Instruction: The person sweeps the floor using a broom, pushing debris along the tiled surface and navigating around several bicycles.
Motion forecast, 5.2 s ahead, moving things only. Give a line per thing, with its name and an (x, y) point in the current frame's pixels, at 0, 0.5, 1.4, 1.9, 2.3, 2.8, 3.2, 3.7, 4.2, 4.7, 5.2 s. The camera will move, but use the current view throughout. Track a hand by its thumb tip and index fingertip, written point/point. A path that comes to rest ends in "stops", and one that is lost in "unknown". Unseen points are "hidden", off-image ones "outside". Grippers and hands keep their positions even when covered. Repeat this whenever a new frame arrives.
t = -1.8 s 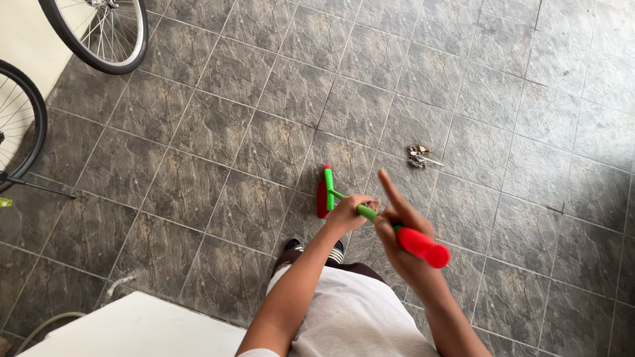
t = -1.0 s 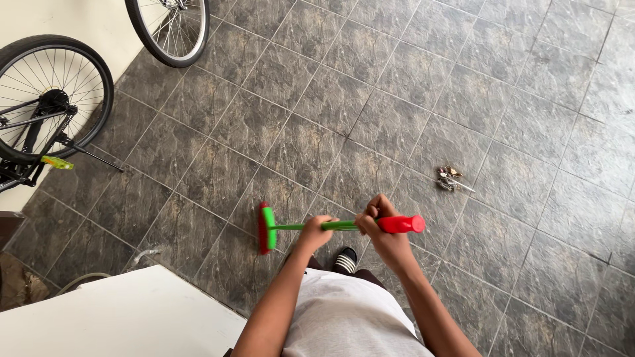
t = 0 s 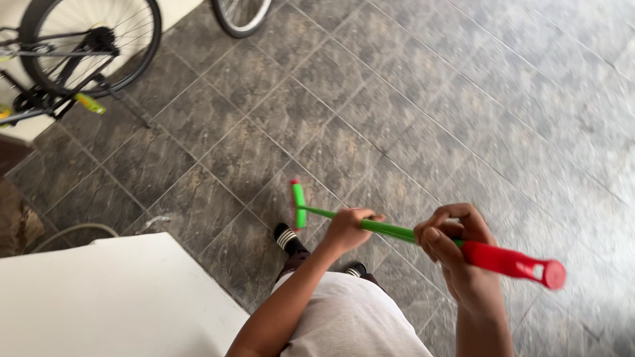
green and red broom: (375, 227) (237, 186) (124, 157) (110, 92) (81, 11) (3, 0) outside outside outside outside outside
left hand: (383, 217)/(369, 225) (256, 178)/(256, 178) (170, 149)/(177, 165) (140, 99)/(149, 111) (129, 24)/(138, 35) (59, 26)/(75, 43) (34, 87)/(47, 99) outside outside outside outside
right hand: (431, 231)/(438, 223) (227, 176)/(228, 171) (51, 103)/(97, 123) (54, 36)/(70, 46) outside outside outside outside outside outside outside

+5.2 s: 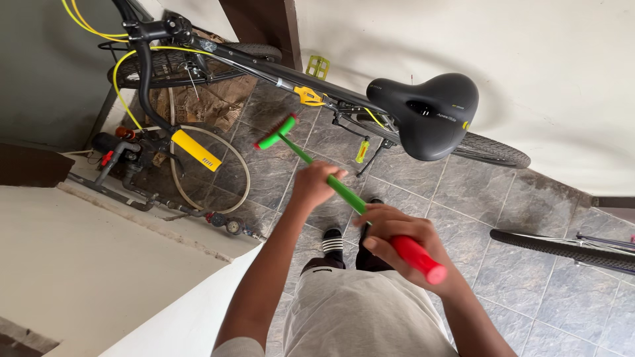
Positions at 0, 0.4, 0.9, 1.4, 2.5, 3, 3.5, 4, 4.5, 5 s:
green and red broom: (336, 184) (328, 156) (356, 176) (332, 150) (361, 204) (322, 169) (343, 183) (368, 199) (349, 201) (392, 239)
left hand: (345, 173)/(331, 186) (334, 148)/(323, 153) (367, 175)/(353, 187) (339, 145)/(323, 155) (373, 193)/(351, 199) (332, 164)/(318, 165) (354, 173)/(335, 184) (377, 182)/(354, 199) (363, 190)/(345, 196) (402, 225)/(384, 235)
right hand: (365, 245)/(374, 251) (342, 199)/(344, 194) (366, 214)/(363, 213) (348, 206)/(360, 208) (383, 257)/(397, 269) (335, 233)/(333, 228) (366, 220)/(354, 215) (414, 256)/(402, 261) (356, 259)/(349, 250) (435, 297)/(419, 293)

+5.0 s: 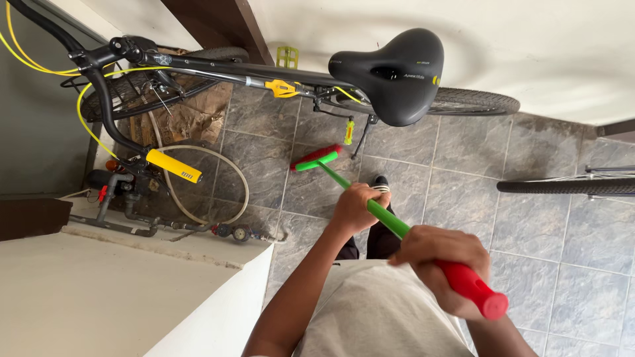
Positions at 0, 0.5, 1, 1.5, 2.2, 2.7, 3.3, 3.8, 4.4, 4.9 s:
green and red broom: (377, 210) (323, 186) (308, 208) (342, 206) (317, 186) (371, 205) (308, 146) (311, 147) (329, 146) (306, 131)
left hand: (390, 194)/(375, 208) (327, 163)/(319, 181) (315, 186)/(306, 201) (347, 184)/(342, 203) (325, 169)/(313, 184) (382, 191)/(363, 205) (318, 134)/(303, 148) (318, 139)/(306, 149) (338, 134)/(322, 152) (313, 122)/(301, 135)
right hand: (421, 258)/(402, 257) (357, 239)/(349, 240) (338, 267)/(327, 266) (381, 272)/(390, 256) (343, 218)/(351, 227) (419, 258)/(450, 271) (332, 201)/(339, 203) (330, 189)/(334, 188) (352, 199)/(371, 203) (336, 167)/(335, 168)

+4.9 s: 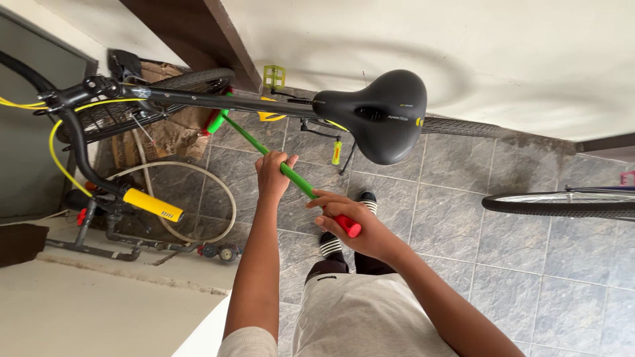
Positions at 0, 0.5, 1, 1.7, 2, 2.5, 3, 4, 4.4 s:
green and red broom: (290, 174) (314, 183) (325, 210) (317, 224) (337, 254) (330, 250) (337, 250) (304, 236) (348, 271)
left hand: (297, 157)/(286, 169) (327, 169)/(314, 182) (334, 193)/(319, 204) (332, 206)/(314, 211) (355, 231)/(334, 239) (342, 216)/(327, 229) (354, 227)/(333, 237) (318, 206)/(303, 215) (363, 247)/(346, 257)
right hand: (318, 225)/(317, 223) (329, 234)/(336, 237) (345, 291)/(376, 300) (317, 303)/(327, 311) (344, 337)/(358, 352) (338, 352)/outside (341, 333)/(354, 348) (322, 327)/(335, 333) outside

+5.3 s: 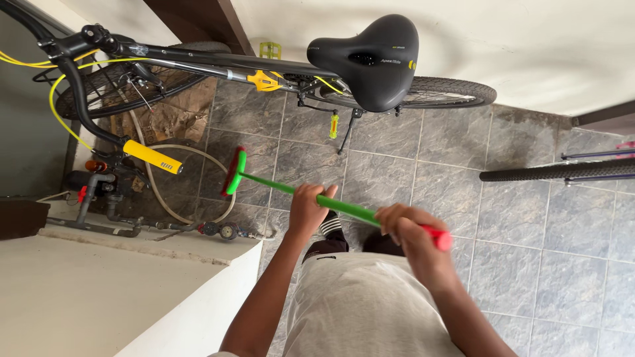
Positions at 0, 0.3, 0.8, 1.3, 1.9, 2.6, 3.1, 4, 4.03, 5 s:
green and red broom: (328, 202) (352, 220) (464, 254) (427, 247) (513, 271) (456, 254) (424, 252) (499, 270) (486, 262) (505, 285)
left hand: (337, 188)/(321, 205) (360, 211)/(342, 223) (452, 238)/(430, 253) (409, 231)/(394, 242) (493, 248)/(473, 261) (436, 234)/(425, 245) (410, 233)/(396, 250) (478, 248)/(458, 261) (467, 242)/(447, 256) (497, 279)/(461, 279)
right hand: (396, 227)/(395, 242) (417, 244)/(412, 263) (613, 332)/(628, 352) (521, 261)/(516, 275) (615, 331)/(618, 347) (569, 285)/(561, 293) (500, 280)/(488, 280) outside (626, 341)/outside outside

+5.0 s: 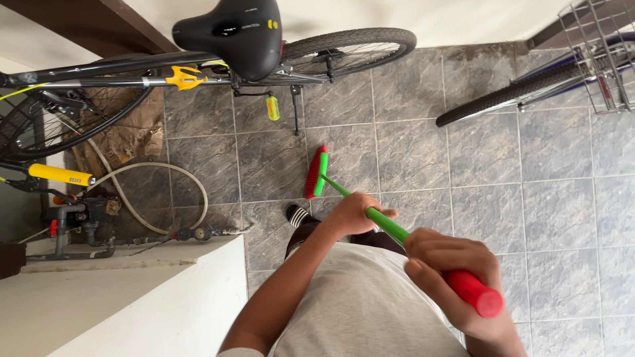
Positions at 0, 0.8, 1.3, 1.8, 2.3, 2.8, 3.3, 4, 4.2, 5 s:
green and red broom: (377, 217) (366, 203) (456, 215) (416, 202) (434, 208) (452, 174) (411, 170) (396, 213) (349, 207) (275, 203)
left hand: (397, 216)/(372, 225) (370, 195)/(357, 205) (467, 207)/(442, 219) (422, 195)/(397, 213) (444, 204)/(413, 215) (454, 179)/(422, 179) (414, 160)/(397, 165) (405, 194)/(385, 211) (362, 182)/(349, 201) (304, 179)/(297, 200)
right hand: (412, 267)/(430, 289) (427, 203)/(417, 216) (533, 265)/(530, 274) (550, 257)/(541, 266) (486, 254)/(512, 277) (527, 238)/(531, 253) (436, 211)/(444, 220) (451, 286)/(487, 296) (403, 281)/(434, 286) (277, 268)/(308, 260)

